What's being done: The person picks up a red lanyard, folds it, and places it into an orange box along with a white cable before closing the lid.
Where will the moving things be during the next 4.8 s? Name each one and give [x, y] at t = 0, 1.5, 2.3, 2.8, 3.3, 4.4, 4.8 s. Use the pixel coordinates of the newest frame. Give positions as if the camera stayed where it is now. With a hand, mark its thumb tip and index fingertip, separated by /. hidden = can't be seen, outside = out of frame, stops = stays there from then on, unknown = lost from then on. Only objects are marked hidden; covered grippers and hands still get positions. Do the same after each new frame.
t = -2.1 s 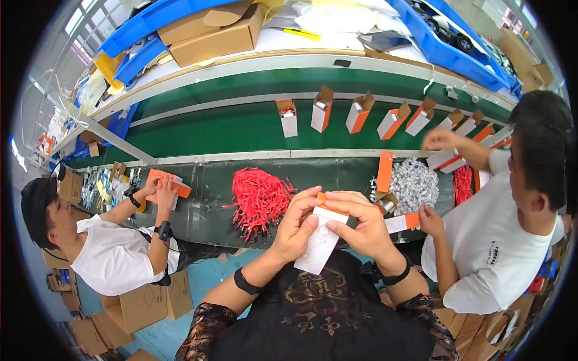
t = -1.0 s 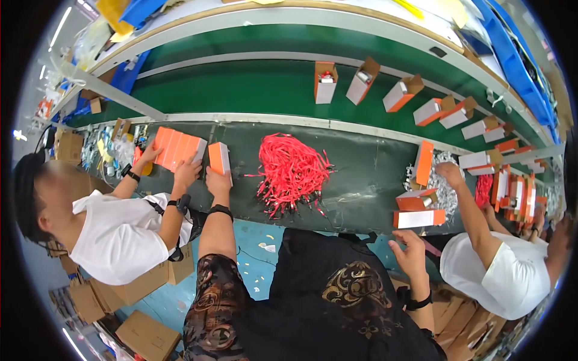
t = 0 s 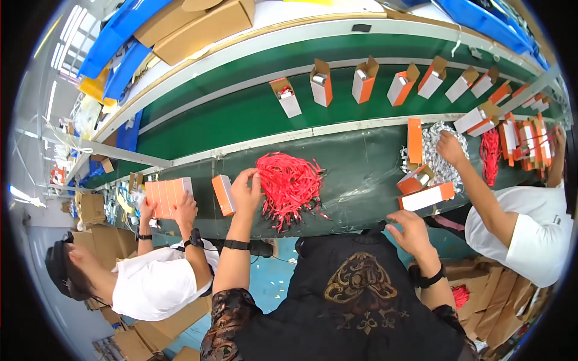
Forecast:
red lanyard: hidden [313, 246] [360, 212] [361, 208] [296, 196] [288, 171] [307, 163]
red lanyard: hidden [350, 269] hidden hidden [364, 190] stops
left hand: [259, 174]/[257, 172] [277, 275]/[266, 256] [356, 211]/[356, 194] [355, 208]/[356, 196] [258, 217]/[261, 200] [273, 175]/[265, 153] [306, 177]/[310, 166]
right hand: [390, 227]/[392, 218] [341, 216]/[335, 188] [371, 211]/[367, 207] [366, 215]/[362, 197] [425, 205]/[427, 198] [430, 177]/[431, 175] [387, 231]/[385, 224]

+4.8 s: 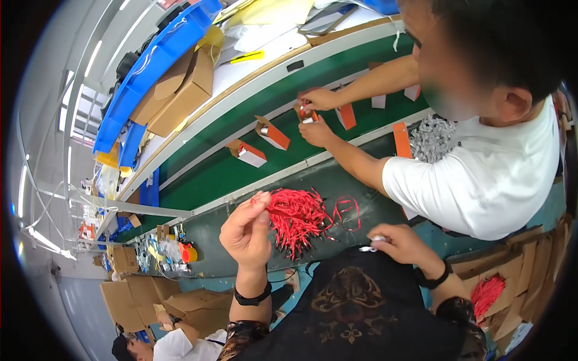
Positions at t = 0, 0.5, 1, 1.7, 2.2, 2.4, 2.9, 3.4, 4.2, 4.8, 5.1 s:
red lanyard: [259, 202] [265, 210] [265, 220] [326, 222] [333, 231] [331, 231] [337, 223] [335, 221] [338, 264] [303, 244] [296, 226]
coiled white cable: [372, 245] [317, 222] [294, 230] [324, 204] [339, 245] [335, 233] [333, 225] [330, 217] [336, 250] [305, 234] hidden
left hand: [263, 213]/[260, 204] [272, 225]/[269, 219] [248, 211]/[244, 202] [328, 233]/[340, 224] [327, 226]/[323, 219] [331, 228]/[330, 223] [338, 233]/[332, 229] [339, 229]/[345, 224] [308, 247]/[316, 222] [298, 250]/[307, 241] [291, 236]/[290, 231]
right hand: [376, 245]/[374, 238] [314, 241]/[313, 222] [298, 238]/[300, 230] [325, 212]/[323, 197] [343, 240]/[340, 231] [340, 240]/[336, 220] [343, 228]/[338, 224] [344, 226]/[339, 218] [341, 258]/[337, 252] [310, 234]/[310, 231] [307, 224]/[308, 217]

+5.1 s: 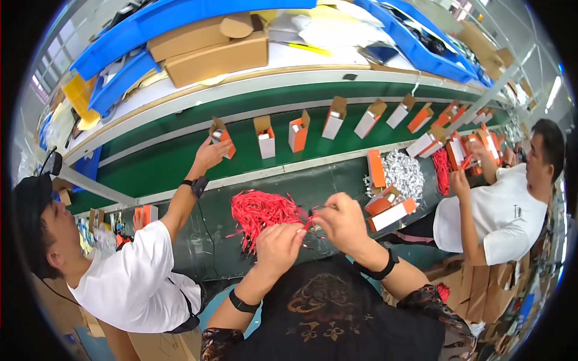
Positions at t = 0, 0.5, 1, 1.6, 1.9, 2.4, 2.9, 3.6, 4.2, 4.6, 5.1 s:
red lanyard: [307, 223] [307, 216] [325, 196] [341, 177] [338, 184] hidden hidden hidden hidden hidden hidden
coiled white cable: hidden hidden hidden [347, 184] [346, 189] [327, 176] hidden hidden hidden hidden hidden
orange and white box: [298, 134] [298, 134] [298, 134] [298, 134] [290, 139] [313, 168] [322, 179] [352, 190] [357, 190] [359, 189] [364, 189]
left hand: [304, 232]/[301, 228] [306, 218]/[311, 210] [301, 199]/[314, 187] [285, 160]/[268, 139] [292, 154]/[280, 139] [319, 185]/[313, 171] [320, 195]/[299, 179] [336, 205]/[323, 182] [339, 206]/[332, 182] stops
right hand: [317, 221]/[321, 215] [319, 220]/[319, 214] [309, 212]/[307, 200] [348, 181]/[347, 180] [345, 187]/[344, 187] [341, 176]/[337, 165] [335, 211]/[347, 182] [338, 213]/[351, 189] [348, 196]/[348, 180] [352, 196]/[352, 182] [345, 205]/[352, 185]

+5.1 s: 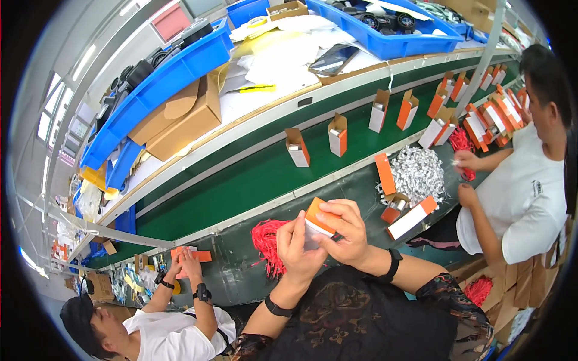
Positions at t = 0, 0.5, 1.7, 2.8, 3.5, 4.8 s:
red lanyard: [330, 239] [330, 239] [330, 239] [332, 237] [335, 239] [308, 219]
orange and white box: [319, 223] [321, 226] [232, 267] [207, 259] [207, 259] hidden
left hand: [325, 234]/[302, 213] [325, 237]/[304, 219] [220, 257]/[223, 256] [298, 280]/[291, 268] [335, 240]/[338, 230] [306, 206]/[298, 191]
right hand: [320, 235]/[319, 216] [322, 234]/[316, 218] [380, 257]/[379, 247] [338, 234]/[342, 232] [343, 239]/[340, 229] [315, 242]/[306, 231]

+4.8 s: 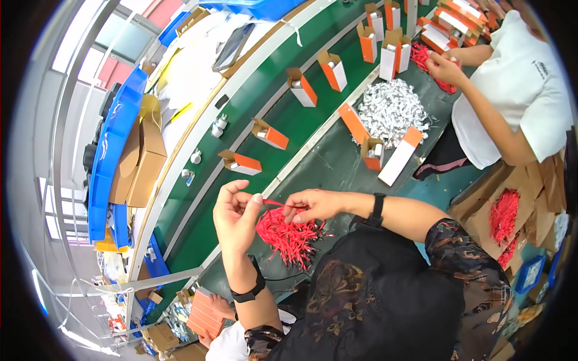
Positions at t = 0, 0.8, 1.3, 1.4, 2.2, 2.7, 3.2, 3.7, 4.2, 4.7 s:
red lanyard: [274, 204] [295, 219] [315, 235] [319, 239] [306, 241] [300, 237] [292, 219] [283, 221] [296, 243] [298, 248]
coiled white cable: hidden hidden hidden hidden hidden hidden [358, 206] [287, 222] [311, 250] [309, 253]
left hand: [258, 196]/[246, 185] [278, 230]/[271, 228] [274, 233]/[305, 209] [281, 217]/[309, 209] [304, 240]/[312, 245] [304, 241]/[311, 240] [291, 225]/[298, 225] [288, 227]/[294, 227] [295, 238]/[302, 234] [299, 239]/[306, 234]
right hand: [295, 222]/[284, 214] [310, 222]/[322, 217] [295, 240]/[305, 229] [301, 224]/[312, 217] [247, 140]/[244, 144] [240, 150]/[233, 150] [366, 203]/[359, 201] [291, 223]/[288, 224] [317, 243]/[318, 243] [307, 240]/[307, 241]

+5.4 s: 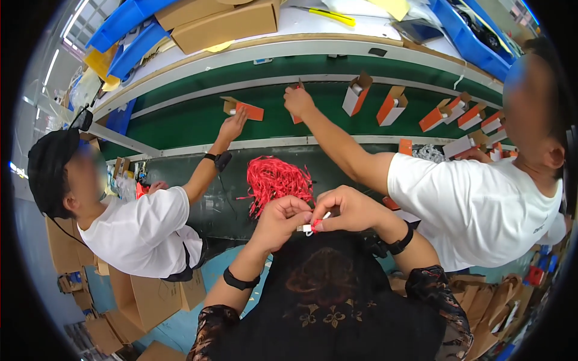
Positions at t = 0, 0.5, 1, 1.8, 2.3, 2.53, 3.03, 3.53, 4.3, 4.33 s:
red lanyard: [317, 225] [301, 191] [301, 211] [341, 103] hidden hidden hidden hidden hidden hidden
coiled white cable: [313, 226] [294, 185] [296, 211] [334, 101] hidden hidden hidden hidden hidden hidden
left hand: [309, 215]/[309, 210] [292, 195]/[293, 194] [293, 197]/[292, 200] [299, 167]/[307, 168] [280, 182]/[285, 181] [273, 183]/[277, 182] [268, 204]/[271, 204] [275, 219]/[274, 218] [280, 182]/[269, 185] [279, 181]/[269, 184]
right hand: [318, 228]/[316, 225] [306, 186]/[300, 180] [302, 210]/[293, 196] [345, 107]/[343, 105] [328, 89]/[331, 83] [333, 101]/[332, 95] [428, 181]/[428, 180] [405, 179]/[406, 175] [417, 179]/[419, 182] [418, 179]/[420, 182]

